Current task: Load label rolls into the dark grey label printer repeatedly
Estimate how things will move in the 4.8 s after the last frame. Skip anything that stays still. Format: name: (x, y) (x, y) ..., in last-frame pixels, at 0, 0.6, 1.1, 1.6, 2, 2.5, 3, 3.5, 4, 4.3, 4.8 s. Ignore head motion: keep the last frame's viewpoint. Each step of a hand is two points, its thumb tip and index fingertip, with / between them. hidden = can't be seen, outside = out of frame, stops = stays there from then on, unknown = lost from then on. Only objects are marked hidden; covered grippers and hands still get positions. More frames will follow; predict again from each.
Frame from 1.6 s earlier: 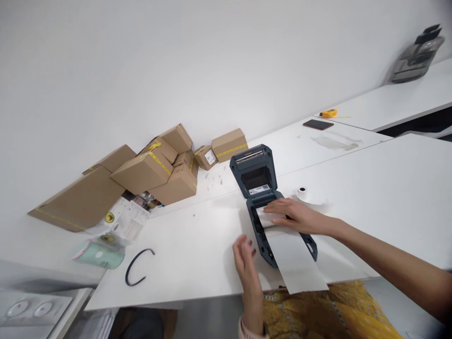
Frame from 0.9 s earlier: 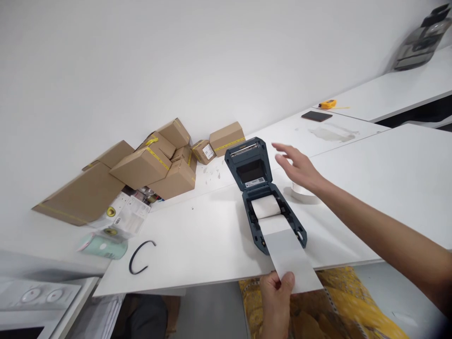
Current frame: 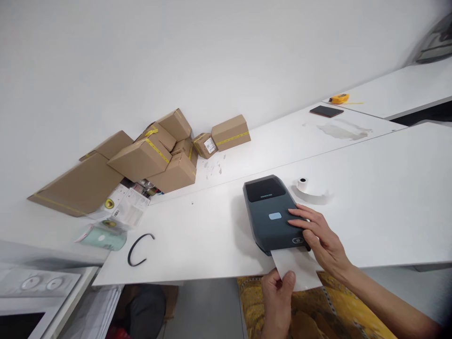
dark grey label printer: (273, 214) (274, 217) (276, 218) (279, 222) (278, 220) (275, 216) (274, 217) (275, 215) (275, 216) (275, 214) (271, 204)
left hand: (294, 271)/(301, 281) (272, 261)/(276, 270) (256, 233)/(250, 224) (261, 235)/(252, 228) (261, 231)/(253, 222) (302, 273)/(309, 289) (262, 270)/(281, 297) (272, 245)/(262, 225) (265, 247)/(251, 229) (259, 242)/(247, 224) (243, 196)/(240, 191)
right hand: (305, 231)/(289, 224) (299, 227)/(299, 207) (300, 228)/(296, 207) (305, 228)/(298, 207) (304, 229)/(299, 206) (314, 247)/(302, 221) (287, 236)/(278, 223) (299, 239)/(295, 213) (307, 240)/(305, 214) (310, 235)/(302, 208) (262, 146)/(259, 132)

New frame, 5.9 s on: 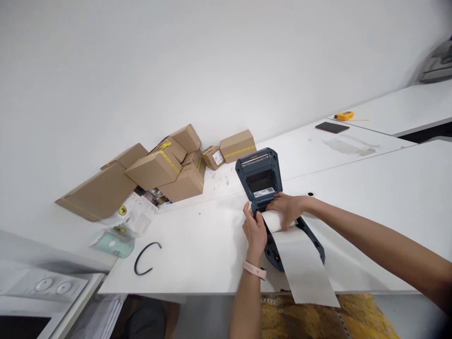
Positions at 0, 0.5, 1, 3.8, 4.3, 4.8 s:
large white label roll: hidden (366, 218) hidden (321, 204) stops
small white label roll: (310, 195) (310, 195) (310, 195) (282, 222) (276, 217) (275, 217)

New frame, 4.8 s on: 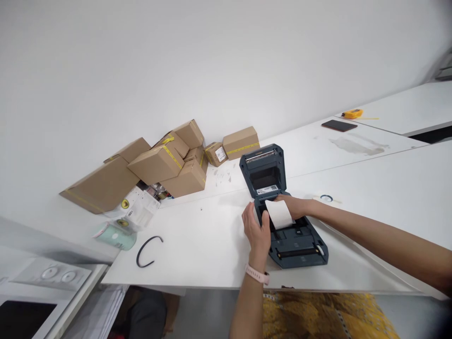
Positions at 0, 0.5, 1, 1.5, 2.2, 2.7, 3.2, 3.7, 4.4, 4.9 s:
dark grey label printer: (280, 217) (282, 215) (282, 215) (282, 215) (282, 215) (282, 215) (282, 215) (282, 215) (285, 216) (291, 222)
small white label roll: (278, 214) (282, 223) (283, 222) (283, 220) (287, 221) (290, 222) (288, 224) (288, 223) (286, 222) hidden
left hand: (264, 212)/(255, 203) (291, 244)/(298, 248) (296, 257)/(305, 261) (299, 274)/(313, 273) (276, 220)/(283, 207) (276, 225)/(285, 203) (280, 218)/(292, 200) (287, 222)/(292, 200) (246, 149)/(246, 148) (286, 244)/(281, 226)
right hand: (272, 214)/(272, 210) (283, 219)/(278, 220) (281, 169)/(277, 171) (287, 201)/(282, 203) (304, 262)/(287, 250) (307, 263)/(291, 254) (313, 274)/(296, 264) (314, 272)/(302, 268) (313, 276)/(305, 274) (322, 286)/(305, 277)

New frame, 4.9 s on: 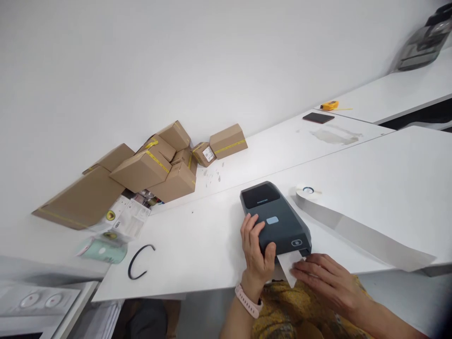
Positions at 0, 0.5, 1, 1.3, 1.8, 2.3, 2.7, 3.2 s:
left hand: (270, 241)/(265, 224) (267, 251)/(268, 233) (267, 249)/(269, 234) (254, 266)/(265, 270) (294, 261)/(311, 286) (273, 276)/(283, 286) (261, 254)/(249, 235) (226, 213)/(226, 201)
right hand: (306, 277)/(290, 271) (307, 234)/(303, 214) (286, 224)/(290, 203) (298, 237)/(294, 215) (306, 244)/(287, 231) (283, 243)/(273, 232) (285, 246)/(276, 231) (275, 191)/(265, 170)

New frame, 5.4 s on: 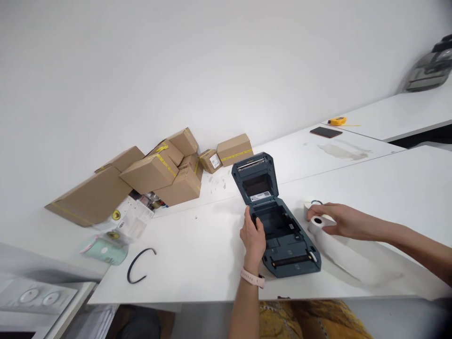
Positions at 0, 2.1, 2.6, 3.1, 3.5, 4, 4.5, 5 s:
dark grey label printer: (276, 222) (274, 229) (275, 228) (274, 228) (275, 225) (275, 225) (278, 223) (279, 231)
large white label roll: (314, 208) hidden (273, 227) (272, 227) (272, 225) (275, 224) (276, 223) hidden
left hand: (256, 219)/(249, 207) (255, 219)/(260, 211) (264, 222)/(260, 212) (268, 228)/(260, 211) (267, 280)/(276, 289) (301, 293)/(305, 313) (301, 292)/(305, 310) (301, 291)/(306, 314)

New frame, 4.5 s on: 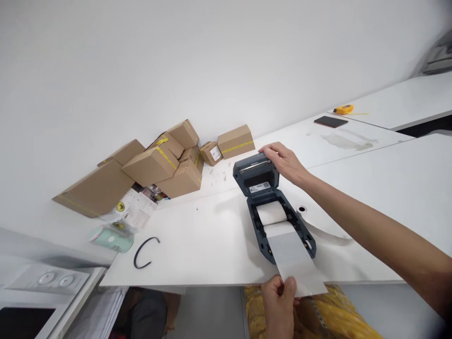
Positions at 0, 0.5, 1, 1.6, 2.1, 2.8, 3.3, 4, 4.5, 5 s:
dark grey label printer: (274, 213) (276, 221) (277, 223) (282, 228) (278, 223) (276, 223) (277, 223) (278, 223) (275, 210) (273, 212)
left hand: (293, 276)/(297, 293) (293, 276)/(298, 296) (256, 252)/(246, 241) (271, 245)/(256, 232) (262, 256)/(255, 245) (299, 276)/(305, 285) (300, 284)/(310, 310) (263, 256)/(252, 239) (241, 208)/(239, 203) (255, 208)/(245, 199)
right hand: (265, 150)/(260, 155) (303, 239)/(290, 231) (298, 234)/(300, 216) (301, 237)/(306, 216) (301, 238)/(299, 214) (287, 241)/(278, 232) (308, 244)/(299, 221) (310, 253)/(308, 225) (279, 187)/(269, 171) (253, 147)/(255, 134)

